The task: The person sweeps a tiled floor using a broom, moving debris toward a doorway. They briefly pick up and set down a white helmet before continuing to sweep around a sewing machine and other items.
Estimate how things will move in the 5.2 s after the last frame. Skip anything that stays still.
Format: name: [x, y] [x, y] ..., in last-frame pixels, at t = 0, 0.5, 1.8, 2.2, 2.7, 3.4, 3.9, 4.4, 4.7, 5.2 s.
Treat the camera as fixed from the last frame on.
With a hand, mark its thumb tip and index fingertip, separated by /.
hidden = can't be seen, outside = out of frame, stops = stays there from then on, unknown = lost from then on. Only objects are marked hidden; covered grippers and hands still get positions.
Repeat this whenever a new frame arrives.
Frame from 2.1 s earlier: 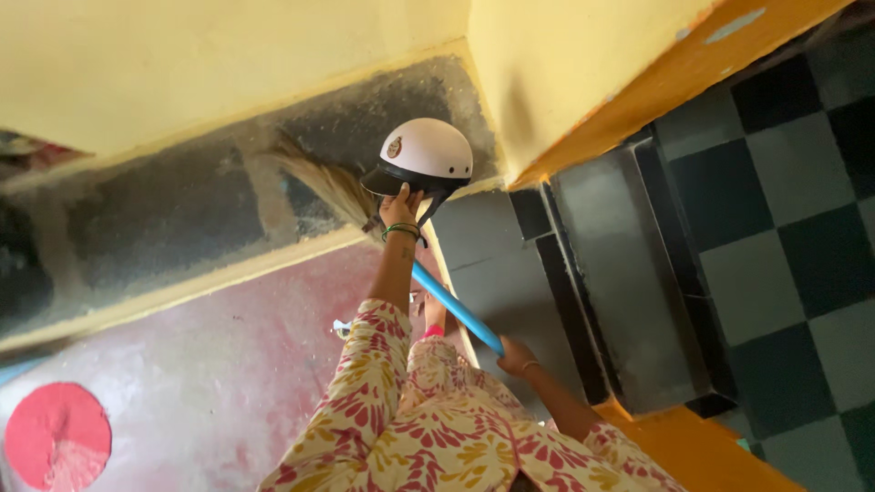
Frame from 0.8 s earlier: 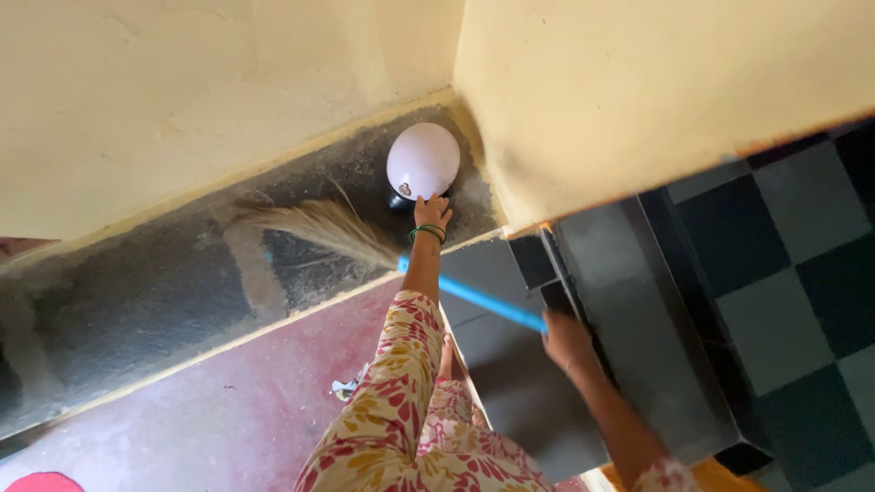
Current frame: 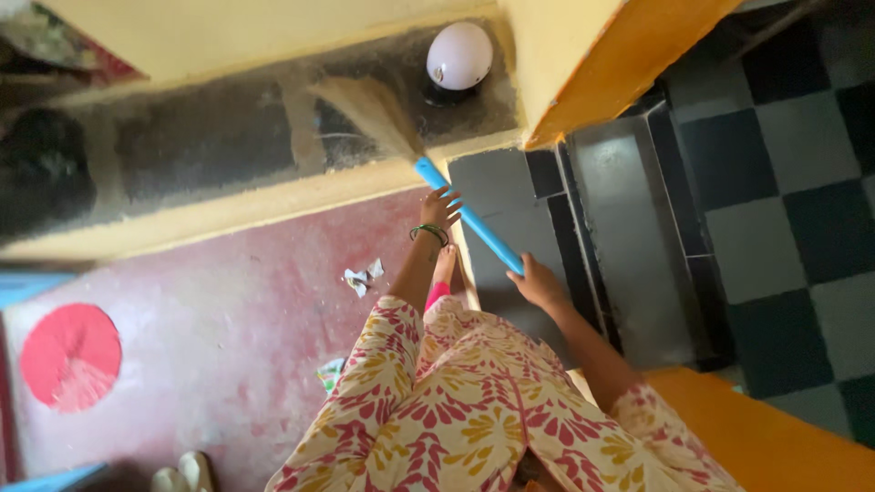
grass broom with blue handle: [428, 171] [399, 223] [279, 213] [212, 210] [137, 185] [138, 284] [54, 265] [126, 188] [155, 207] [237, 187]
left hand: [449, 188]/[449, 179] [397, 238]/[393, 227] [266, 287]/[269, 278] [215, 320]/[218, 311] [185, 320]/[188, 310] [196, 311]/[198, 301] [166, 381]/[164, 371] [168, 339]/[167, 329] [188, 345]/[185, 334] [226, 318]/[227, 307]
right hand: [508, 272]/[522, 257] [478, 300]/[484, 278] [384, 278]/[374, 246] [296, 265]/[294, 237] [255, 241]/[249, 211] [277, 272]/[241, 260] [151, 287]/[117, 261] [219, 257]/[214, 220] [258, 250]/[239, 220] [315, 285]/[316, 248]

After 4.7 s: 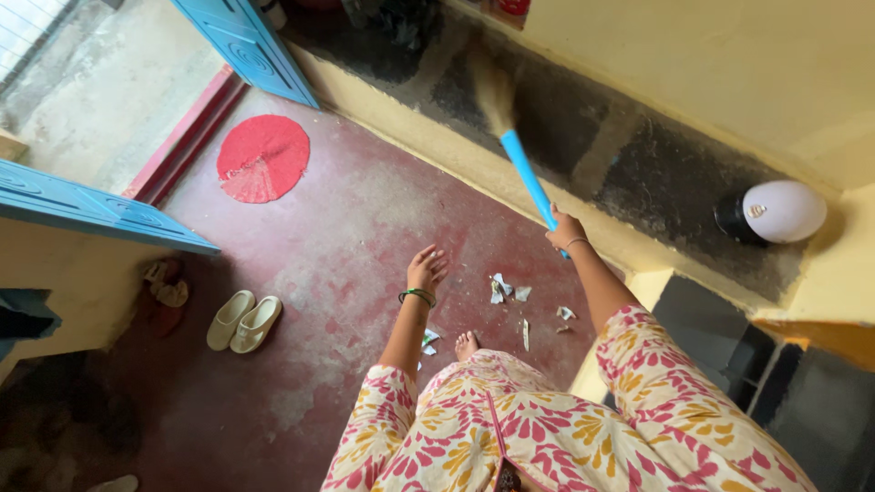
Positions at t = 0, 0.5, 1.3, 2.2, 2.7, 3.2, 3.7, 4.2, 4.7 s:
grass broom with blue handle: [510, 141] [593, 181] [495, 331] [505, 442] [515, 483] [468, 457] [466, 470] outside outside
left hand: [436, 254]/[435, 243] [480, 259]/[480, 250] [486, 367]/[489, 356] [444, 410]/[445, 408] [413, 384]/[415, 382] [387, 377]/[390, 378] [460, 452]/[462, 448] [516, 432]/[518, 427] [594, 469]/[593, 466]
right hand: [547, 233]/[551, 199] [577, 299]/[598, 272] [525, 459]/[536, 430] outside outside outside outside outside outside

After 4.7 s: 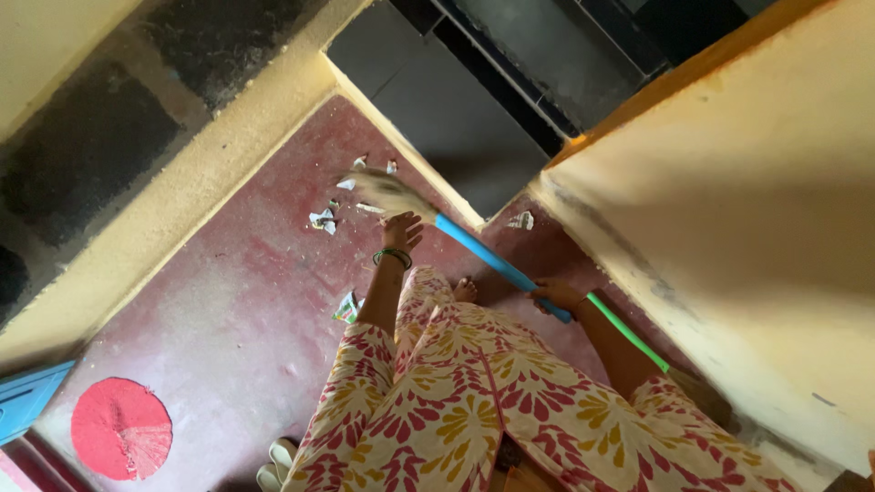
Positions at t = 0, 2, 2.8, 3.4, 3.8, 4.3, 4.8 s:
grass broom with blue handle: [444, 224] outside hidden hidden hidden hidden hidden
left hand: [408, 209]/[412, 207] [508, 12]/outside outside [488, 23]/outside [411, 173]/[369, 157] [374, 381]/[330, 395] [351, 478]/outside
right hand: [523, 293]/[525, 295] outside outside outside [406, 169]/[378, 142] [378, 380]/[339, 382] [349, 482]/outside

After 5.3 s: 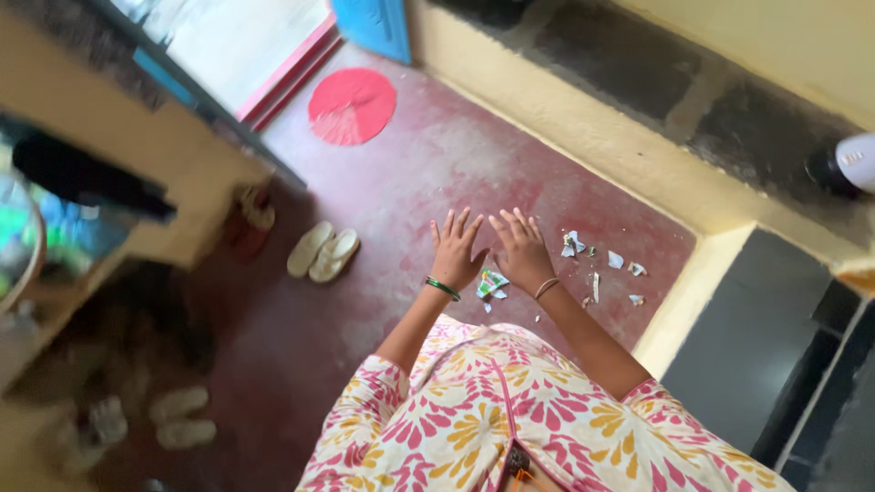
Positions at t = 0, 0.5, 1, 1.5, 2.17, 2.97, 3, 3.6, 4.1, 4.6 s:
left hand: [487, 251]/[480, 216] [547, 199]/[567, 166] [563, 258]/[593, 257] [529, 443]/[561, 463] outside outside outside outside outside outside
right hand: [494, 253]/[492, 218] [557, 198]/[580, 174] [559, 294]/[595, 293] [511, 461]/[543, 485] outside outside outside outside outside outside

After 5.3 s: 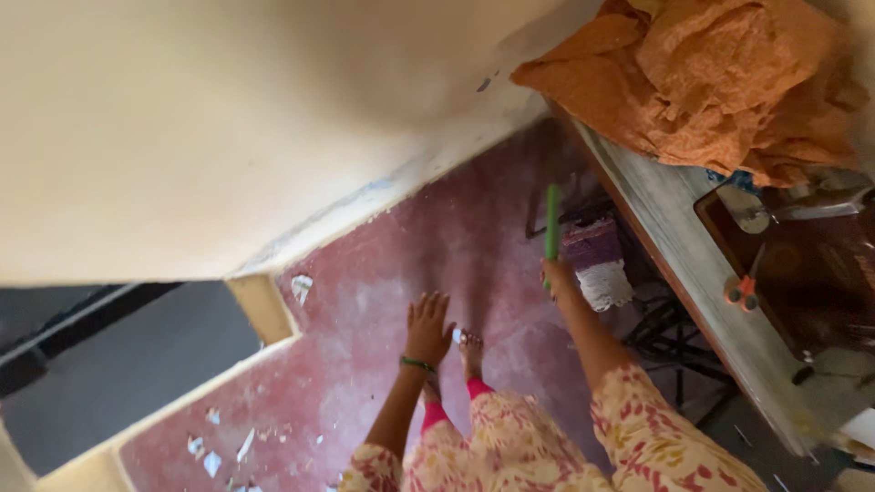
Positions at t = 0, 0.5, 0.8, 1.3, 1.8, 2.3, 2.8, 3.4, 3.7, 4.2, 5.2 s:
grass broom with green handle: [554, 195] [558, 197] [489, 251] [456, 254] [394, 320] [493, 303] [502, 331] [450, 430] [546, 350] [462, 434] [421, 434]
small white paper scrap: [458, 335] [458, 335] [458, 335] [458, 335] [458, 335] [458, 335] [458, 335] [458, 335] [458, 335] [398, 404] [367, 447]
left hand: [453, 325]/[445, 295] [463, 319]/[459, 295] [460, 318]/[454, 292] [416, 353]/[399, 328] [414, 403]/[392, 382] [464, 466]/[442, 448] [509, 473]/[489, 453] [525, 472]/[502, 454] [518, 479]/[494, 462] outside/[475, 485] outside
right hand: [536, 254]/[539, 255] [554, 259]/[561, 246] [528, 323]/[526, 300] [499, 335]/[495, 314] [479, 367]/[464, 338] [516, 367]/[521, 356] [578, 422]/[572, 391] [550, 463]/[533, 433] [585, 445]/[584, 433] [561, 480]/[536, 444] [516, 455]/[496, 422]

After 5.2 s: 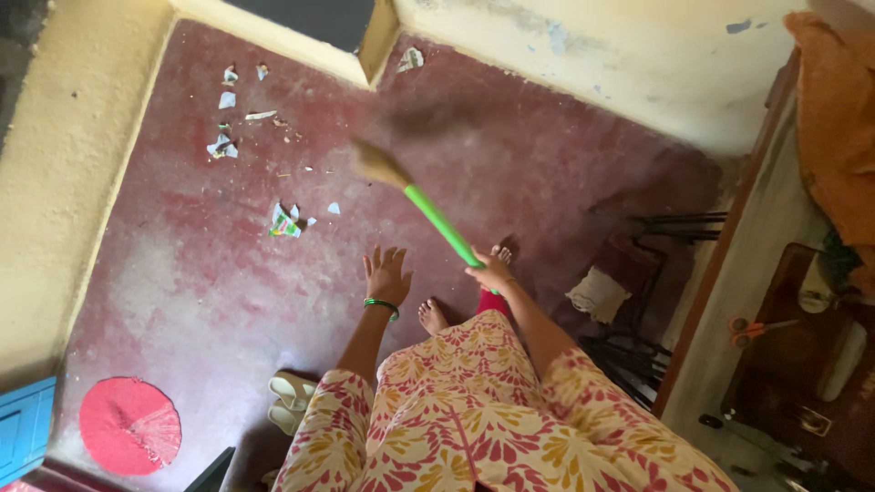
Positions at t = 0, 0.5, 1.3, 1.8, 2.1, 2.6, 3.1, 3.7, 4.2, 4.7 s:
grass broom with green handle: [414, 194] [579, 182] [535, 113] [454, 120] [514, 115] [432, 126] [437, 61] [450, 17] [447, 39] [413, 79]
left hand: [409, 272]/[402, 248] [424, 257]/[415, 232] [444, 222]/[431, 199] [445, 220]/[431, 198] [445, 222]/[431, 203] [443, 202]/[430, 182] [438, 199]/[427, 180] [431, 146]/[421, 126] [443, 142]/[427, 126] [457, 131]/[438, 117]
right hand: [463, 268]/[470, 241] [552, 222]/[558, 223] [534, 180]/[537, 172] [519, 183]/[520, 163] [517, 175]/[524, 166] [516, 178]/[507, 149] [480, 105]/[476, 80] [499, 74]/[499, 51] [536, 86]/[529, 64] [487, 97]/[475, 87]

